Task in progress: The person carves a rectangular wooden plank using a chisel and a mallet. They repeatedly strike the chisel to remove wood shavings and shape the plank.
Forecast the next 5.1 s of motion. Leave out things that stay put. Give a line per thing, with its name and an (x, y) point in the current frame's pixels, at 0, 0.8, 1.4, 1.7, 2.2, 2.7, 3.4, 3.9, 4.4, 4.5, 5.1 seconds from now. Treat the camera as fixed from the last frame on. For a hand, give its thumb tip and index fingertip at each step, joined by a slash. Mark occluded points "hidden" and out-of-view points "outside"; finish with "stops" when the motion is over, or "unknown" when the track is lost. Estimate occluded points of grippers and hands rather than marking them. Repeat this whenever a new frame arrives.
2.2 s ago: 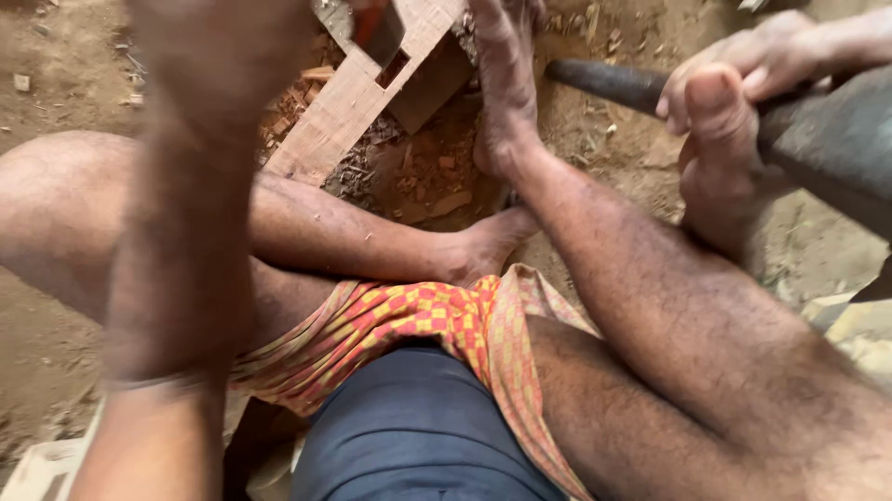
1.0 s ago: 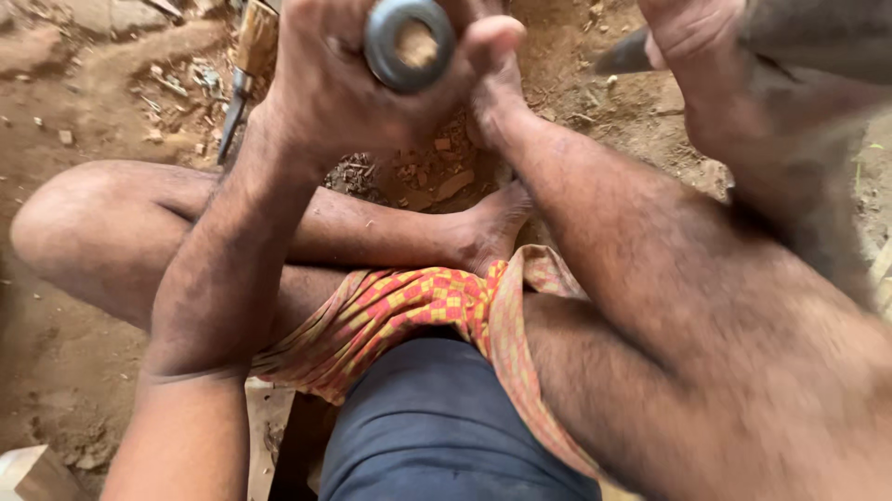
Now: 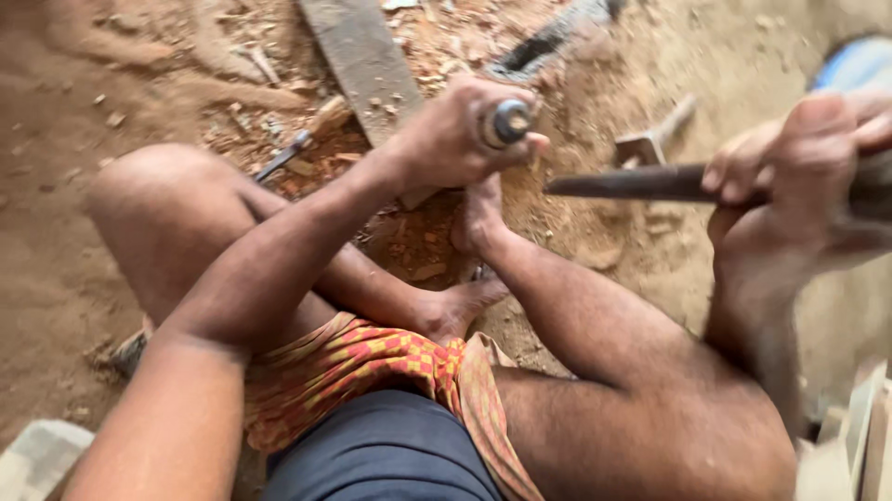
wide chisel with red blade and metal-capped handle: (505, 122) (474, 69) (490, 183) (497, 119) (485, 73) (459, 60) (443, 47) (458, 60) (474, 74) (477, 86) (491, 146)
adze-like mallet with iron head and dark handle: (794, 184) (698, 197) (705, 213) (706, 215) (701, 227) (710, 227) (681, 192) (725, 223) (712, 212) (702, 206) (705, 231)
left hand: (528, 149)/(511, 137) (520, 117)/(503, 129) (536, 169)/(535, 177) (555, 99)/(545, 113) (529, 125)/(496, 81) (517, 87)/(475, 92) (523, 71)/(481, 77) (537, 83)/(496, 82) (544, 97)/(503, 96) (545, 107)/(513, 103) (522, 167)/(499, 147)
right hand: (475, 137)/(450, 137) (639, 170)/(673, 171) (664, 180)/(705, 173) (669, 184)/(705, 182) (701, 214)/(736, 190) (692, 205)/(710, 208) (627, 143)/(629, 163) (496, 150)/(490, 161) (494, 151)/(483, 149) (490, 156)/(478, 152) (456, 167)/(442, 153)

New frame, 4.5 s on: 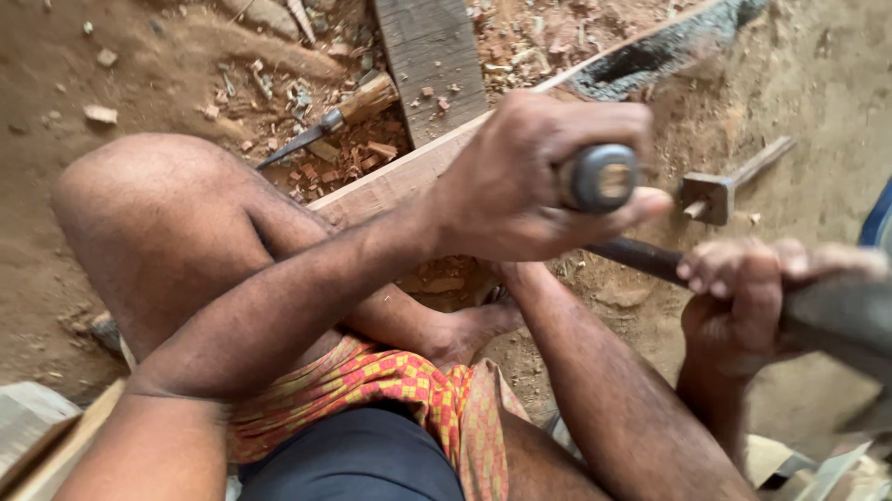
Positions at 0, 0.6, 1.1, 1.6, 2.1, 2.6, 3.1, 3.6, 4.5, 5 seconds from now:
wide chisel with red blade and metal-capped handle: (595, 180) (572, 209) (585, 193) (563, 108) (541, 260) (559, 231) (197, 29) (258, 107) stops
adze-like mallet with iron head and dark handle: (780, 299) (778, 333) (843, 351) (744, 270) (708, 290) (714, 288) (675, 278) (669, 276) (665, 284) (656, 280)
left hand: (674, 218)/(625, 188) (597, 234)/(576, 204) (604, 216)/(579, 185) (606, 167)/(575, 178) (612, 265)/(577, 264) (604, 254)/(607, 202) (377, 26)/(336, 18) (342, 262)/(299, 200) (408, 255)/(395, 239) (450, 357)/(475, 310)
right hand: (547, 172)/(533, 159) (508, 184)/(494, 161) (511, 207)/(505, 174) (566, 189)/(592, 183) (651, 240)/(680, 242) (662, 243)/(691, 247) (531, 157)/(523, 120) (540, 161)/(537, 129) (527, 164)/(532, 136) (540, 158)/(535, 130)

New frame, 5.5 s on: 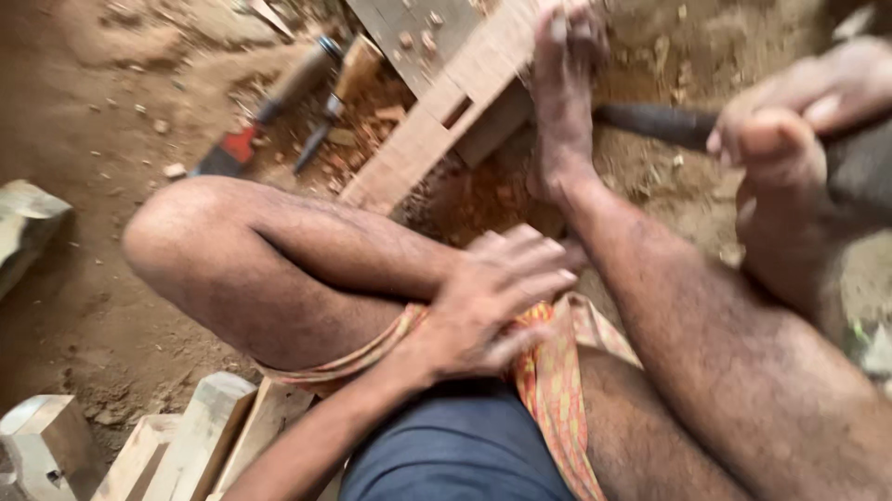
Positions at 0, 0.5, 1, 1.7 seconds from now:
narrow chisel with wooden handle: (334, 107) (359, 79) (406, 23) (407, 43)
adze-like mallet with iron head and dark handle: (815, 153) (839, 147) outside outside
left hand: (520, 318)/(540, 269) (355, 57)/(350, 44) outside outside
right hand: (599, 46)/(606, 43) (607, 38)/(588, 11) (598, 41)/(583, 14) (600, 61)/outside

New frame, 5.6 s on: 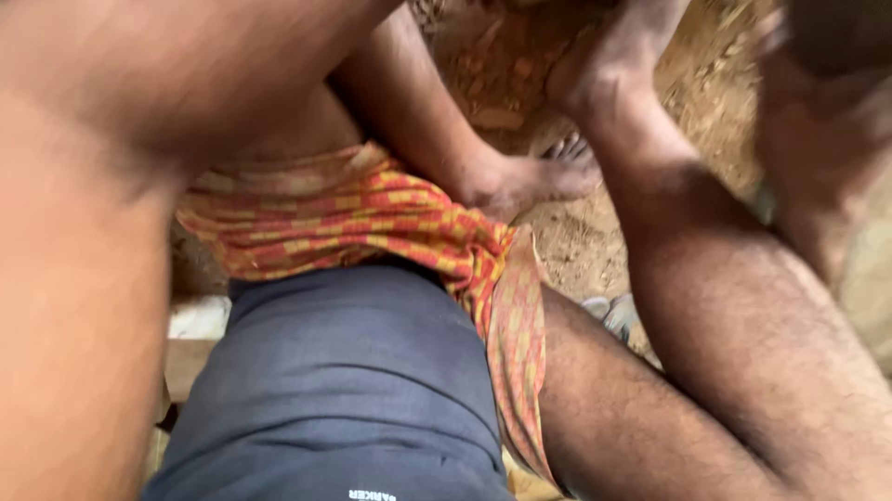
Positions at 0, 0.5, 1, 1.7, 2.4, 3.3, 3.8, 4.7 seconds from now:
adze-like mallet with iron head and dark handle: (836, 35) outside (803, 247) (762, 203) (772, 202) (758, 177) (776, 190) (721, 187)

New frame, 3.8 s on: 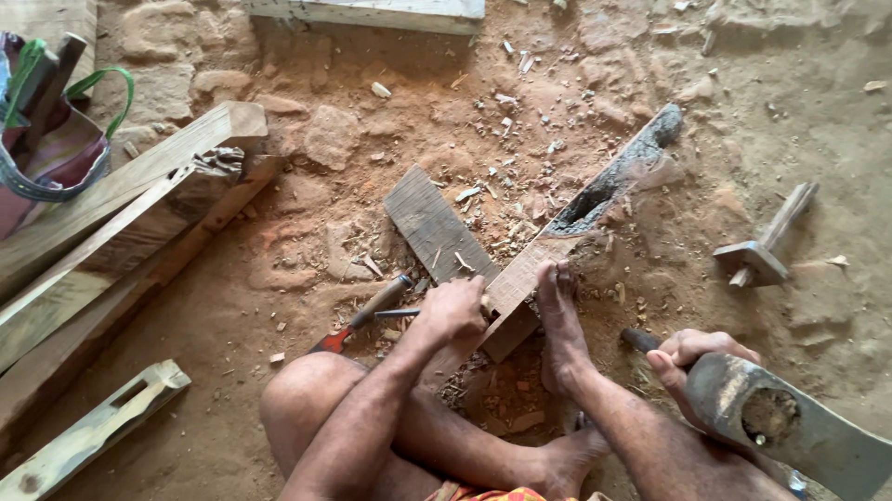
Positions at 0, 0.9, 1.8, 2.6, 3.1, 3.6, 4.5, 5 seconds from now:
narrow chisel with wooden handle: (435, 310) (436, 307) (489, 294) (510, 358) (525, 331) (538, 307) (523, 321) (500, 346)
adze-like mallet with iron head and dark handle: (725, 390) (720, 393) (775, 451) (610, 405) (585, 366) (676, 358) (700, 331) (730, 359)
left hand: (471, 316)/(470, 296) (475, 308)/(473, 307) (532, 307)/(516, 300) (534, 386)/(514, 362) (523, 374)/(540, 339) (564, 311)/(552, 301) (549, 322)/(535, 339) (534, 354)/(536, 313)
right hand: (557, 276)/(541, 271) (554, 312)/(569, 287) (560, 288)/(580, 285) (633, 353)/(642, 304) (614, 356)/(626, 315) (623, 341)/(640, 313) (628, 320)/(648, 317) (642, 329)/(664, 332)

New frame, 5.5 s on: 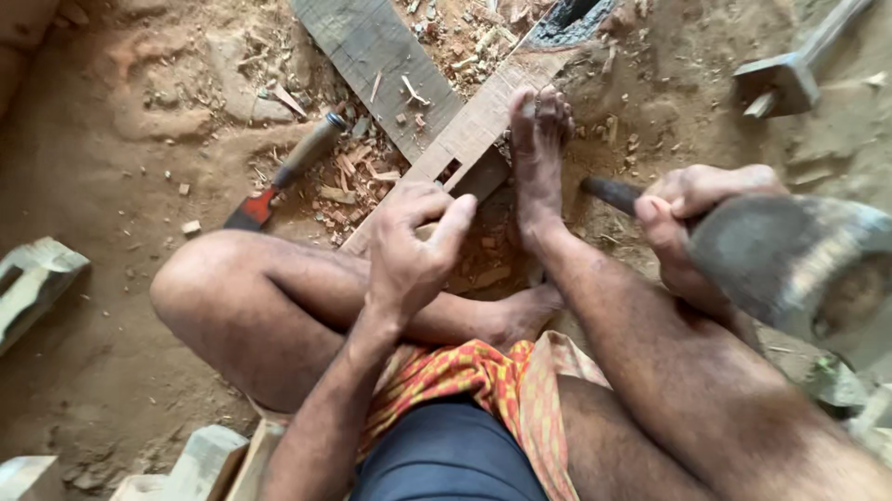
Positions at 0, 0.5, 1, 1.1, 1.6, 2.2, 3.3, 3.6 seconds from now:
narrow chisel with wooden handle: (429, 227) (415, 222) (415, 217) (406, 200) (447, 88) (511, 164) (512, 135) (432, 215)
adze-like mallet with iron head and dark handle: (739, 248) (730, 254) (738, 264) (739, 256) (807, 298) (809, 255) (683, 232) (700, 234)
left hand: (458, 219)/(447, 236) (409, 223)/(410, 201) (406, 226)/(408, 203) (409, 212)/(398, 186) (513, 108)/(494, 82) (555, 197)/(530, 181) (562, 131)/(554, 138) (483, 225)/(446, 231)
right hand: (561, 114)/(537, 79) (556, 125)/(526, 93) (552, 120)/(557, 106) (553, 123)/(546, 94) (510, 142)/(537, 92) (528, 144)/(519, 133) (603, 191)/(634, 181) (626, 185)/(655, 178)

